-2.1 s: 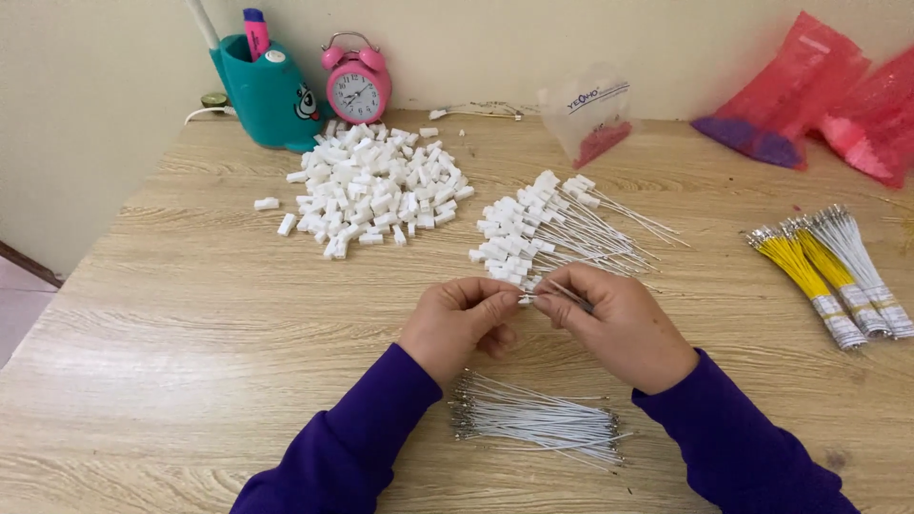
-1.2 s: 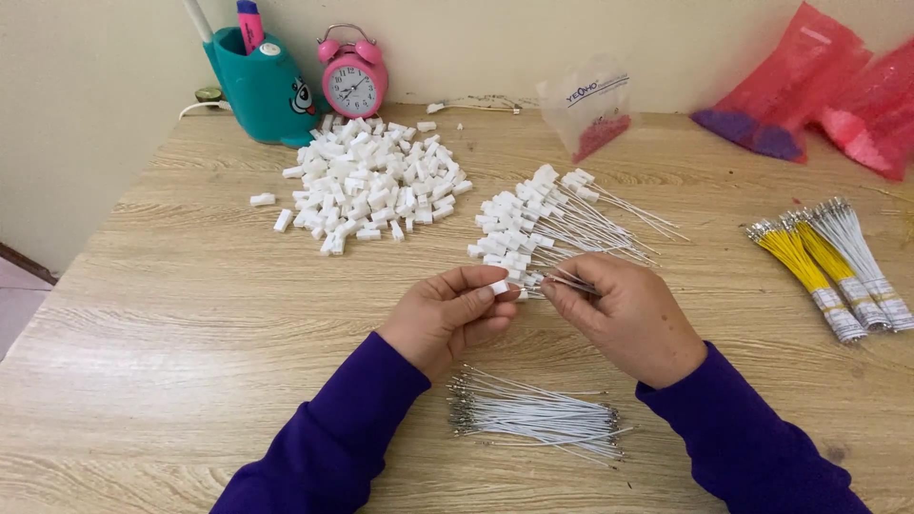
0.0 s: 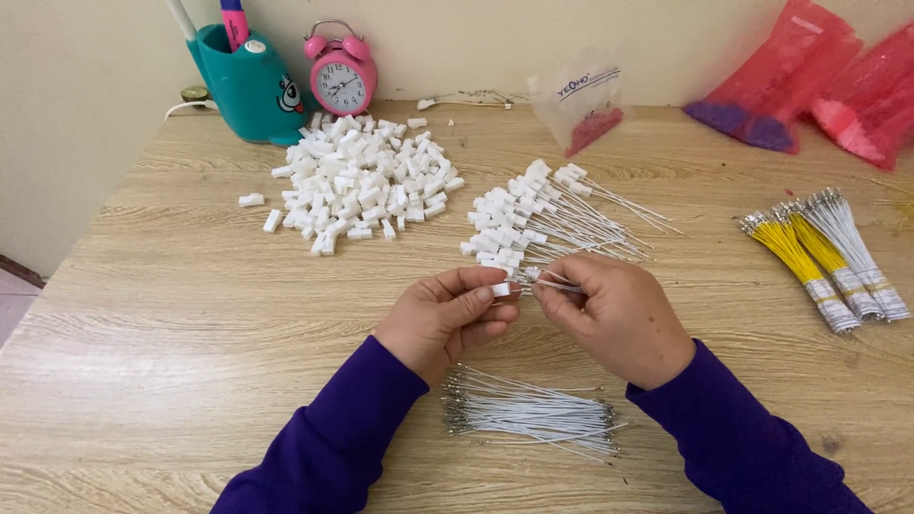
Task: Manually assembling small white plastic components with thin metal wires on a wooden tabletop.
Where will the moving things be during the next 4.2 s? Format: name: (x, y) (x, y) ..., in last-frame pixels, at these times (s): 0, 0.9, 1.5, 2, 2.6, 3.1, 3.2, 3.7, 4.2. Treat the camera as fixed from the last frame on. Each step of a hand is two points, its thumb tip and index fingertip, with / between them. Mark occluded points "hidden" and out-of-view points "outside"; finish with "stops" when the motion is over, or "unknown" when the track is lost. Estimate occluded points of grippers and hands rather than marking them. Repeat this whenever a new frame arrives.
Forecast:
small bunch of thin white wires: (560, 284) (561, 284) (561, 287) (551, 292) (543, 291) (547, 262) (550, 256) (539, 283) (530, 290)
white plastic connector: (501, 288) (501, 288) (501, 289) (504, 294) (512, 296) (528, 239) (525, 239) hidden hidden
left hand: (491, 292)/(503, 278) (491, 291)/(502, 278) (492, 290)/(503, 278) (496, 297)/(506, 284) (503, 298)/(512, 284) (401, 231)/(389, 231) (405, 228)/(389, 232) (491, 288)/(499, 272) (507, 294)/(515, 291)
right hand: (543, 291)/(540, 288) (545, 290)/(540, 286) (542, 291)/(542, 289) (535, 302)/(530, 296) (532, 301)/(527, 294) (547, 272)/(536, 256) (555, 268)/(542, 249) (534, 288)/(531, 308) (533, 294)/(524, 308)

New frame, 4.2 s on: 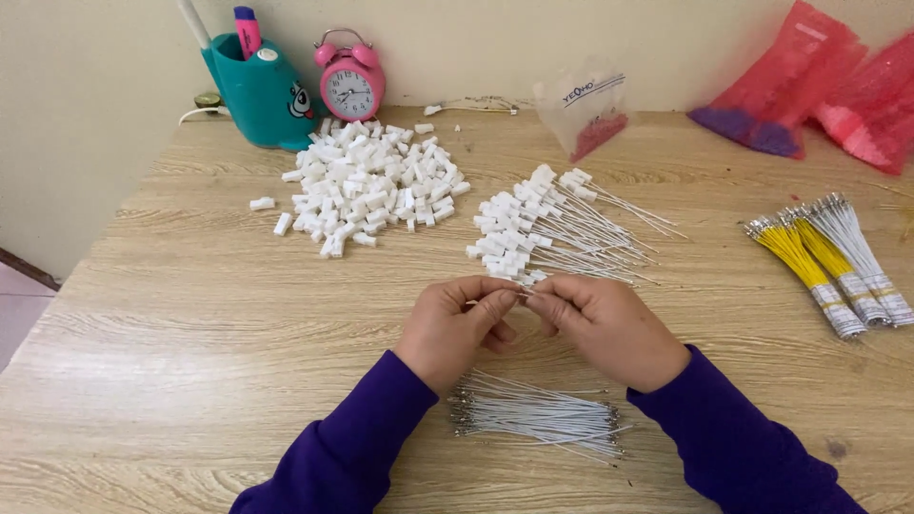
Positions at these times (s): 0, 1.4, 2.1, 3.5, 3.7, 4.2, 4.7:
small bunch of thin white wires: (534, 293) (566, 287) (566, 290) (549, 279) (551, 268) (536, 290) (531, 295)
white plastic connector: hidden (498, 291) (498, 293) (516, 283) (533, 280) hidden hidden
left hand: (512, 297)/(520, 293) (482, 278)/(506, 279) (482, 278)/(507, 281) (404, 235)/(401, 217) (353, 241)/(348, 236) (494, 298)/(502, 280) (501, 303)/(505, 297)
right hand: (538, 297)/(529, 310) (549, 292)/(537, 291) (544, 294)/(541, 300) (541, 288)/(532, 283) (554, 277)/(548, 267) (536, 297)/(536, 301) (535, 289)/(527, 303)

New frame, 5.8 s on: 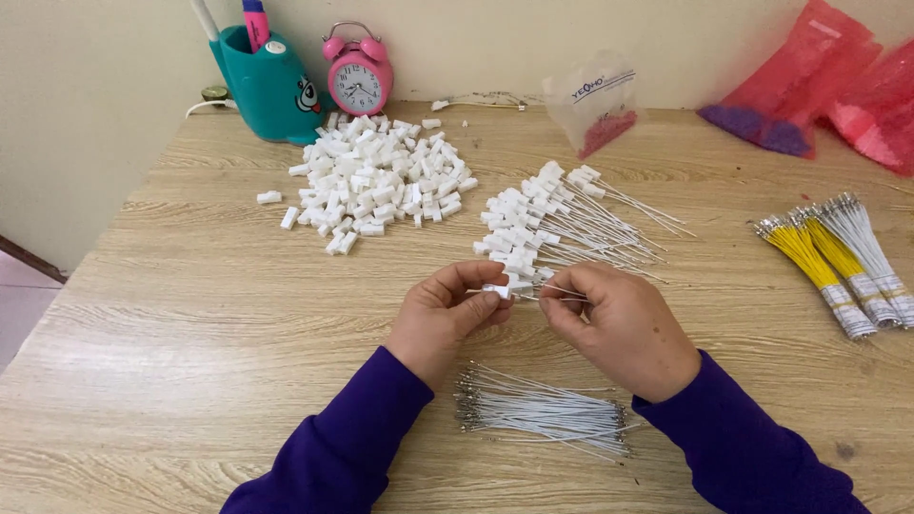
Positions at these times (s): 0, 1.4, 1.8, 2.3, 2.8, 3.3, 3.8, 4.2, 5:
small bunch of thin white wires: (563, 293) (547, 298) (563, 259) (546, 292) (564, 293) (553, 299) (551, 306) (540, 309) (537, 309)
white plastic connector: (497, 291) (509, 299) (542, 240) hidden hidden hidden hidden hidden hidden
white plastic connector: hidden hidden hidden hidden (454, 276) (489, 295) (490, 300) (494, 307) (507, 313)
left hand: (497, 298)/(499, 272) (516, 305)/(513, 279) (360, 242)/(343, 225) (425, 286)/(423, 276) (463, 280)/(467, 268) (501, 309)/(498, 285) (504, 315)/(499, 292) (509, 322)/(506, 296) (522, 325)/(520, 297)
right hand: (548, 305)/(548, 302) (537, 310)/(538, 308) (568, 269)/(560, 261) (551, 296)/(556, 291) (550, 298)/(542, 299) (551, 303)/(540, 301) (540, 309)/(536, 312) (537, 309)/(539, 314) (533, 310)/(527, 314)

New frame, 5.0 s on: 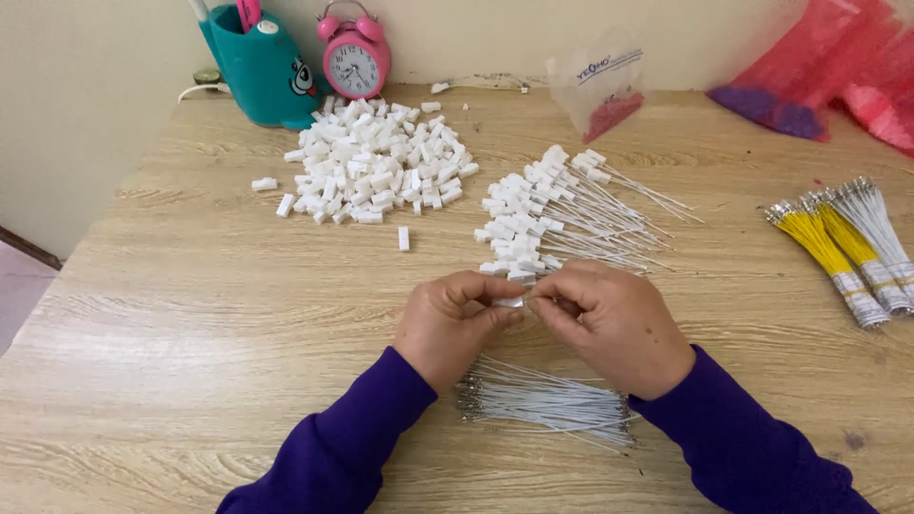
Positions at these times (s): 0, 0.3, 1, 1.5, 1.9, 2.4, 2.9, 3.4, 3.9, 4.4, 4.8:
small bunch of thin white wires: (540, 297) (541, 299) (550, 288) (557, 286) (560, 292) (554, 293) hidden hidden hidden hidden hidden
thick bunch of thin white wires: hidden hidden hidden hidden hidden hidden hidden (539, 392) (540, 351) (550, 305) (580, 279)
white plastic connector: (508, 301) (512, 293) (504, 286) (516, 293) (516, 287) (515, 288) (523, 279) (513, 278) stops
left hand: (524, 313)/(522, 284) (521, 301)/(524, 281) (518, 299)/(516, 276) (529, 303)/(527, 281) (525, 299)/(522, 275) (521, 303)/(522, 287) (520, 275)/(524, 249) (517, 416)/(513, 394) (514, 398)/(498, 367) (508, 456)/(489, 407) (420, 241)/(390, 216)
right hand: (536, 298)/(530, 302) (535, 305)/(532, 301) (540, 291)/(537, 292) (542, 288)/(542, 291) (538, 295)/(540, 290) (532, 296)/(537, 301) (568, 353)/(570, 326) (542, 411)/(559, 395) (552, 370)/(542, 363) (549, 338)/(538, 325) (566, 309)/(557, 302)

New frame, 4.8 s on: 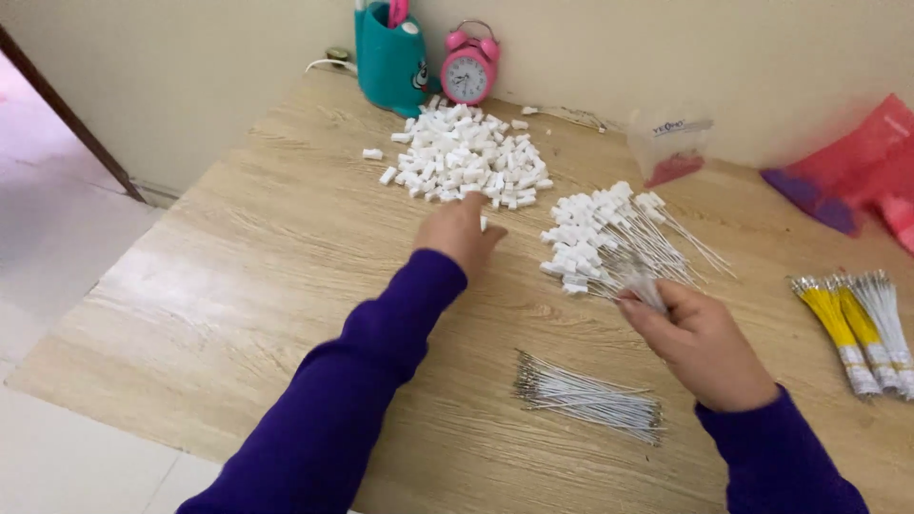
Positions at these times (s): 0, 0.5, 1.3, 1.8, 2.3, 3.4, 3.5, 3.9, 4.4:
thick bunch of thin white wires: (644, 287) (610, 286) (618, 259) (624, 261) (617, 260) (612, 262) (610, 261) (622, 243) (635, 237)
white plastic connector: (483, 223) (522, 236) (572, 251) (572, 256) (582, 260) (590, 263) (588, 260) (562, 279) (562, 279)
left hand: (503, 230)/(480, 203) (525, 241)/(518, 235) (563, 248)/(563, 245) (565, 253)/(569, 243) (572, 256)/(576, 251) (574, 261)/(571, 259) (576, 256)/(576, 251) (540, 210)/(546, 185) (529, 206)/(539, 187)
right hand: (627, 308)/(617, 303) (605, 300)/(615, 308) (607, 273)/(600, 272) (613, 273)/(612, 270) (606, 272)/(605, 272) (600, 269)/(600, 266) (601, 269)/(599, 269) (623, 253)/(613, 250) (635, 244)/(620, 243)

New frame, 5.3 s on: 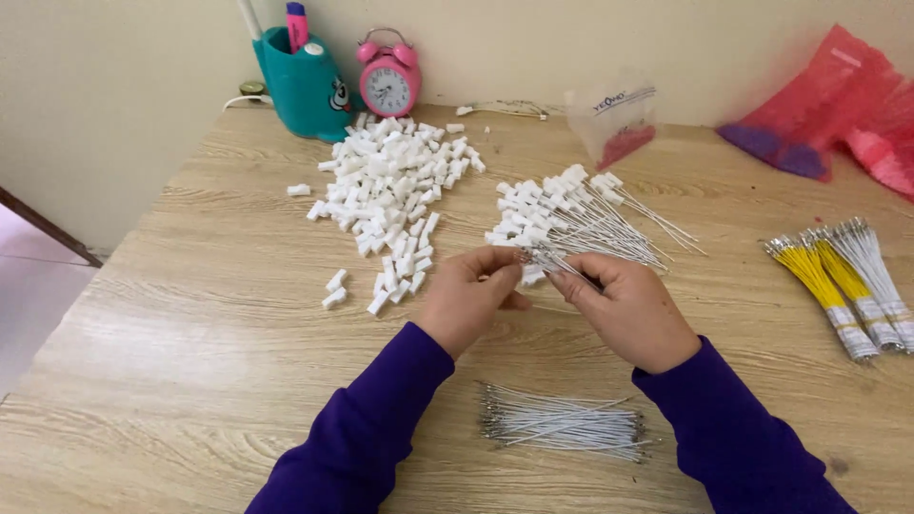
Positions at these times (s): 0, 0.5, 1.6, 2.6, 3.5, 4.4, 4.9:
thick bunch of thin white wires: (558, 264) (576, 265) (576, 267) (568, 269) (576, 245) (574, 270) (572, 270)
white plastic connector: hidden (540, 274) (513, 265) (529, 267) (511, 299) hidden hidden
left hand: (518, 272)/(527, 256) (531, 276)/(537, 267) (499, 265)/(505, 253) (518, 269)/(523, 253) (505, 253)/(528, 243) (503, 251)/(507, 248) (506, 252)/(502, 257)
right hand: (562, 275)/(554, 280) (556, 275)/(550, 276) (564, 280)/(566, 283) (558, 279)/(553, 276) (582, 254)/(576, 268) (558, 283)/(558, 281) (560, 282)/(562, 281)

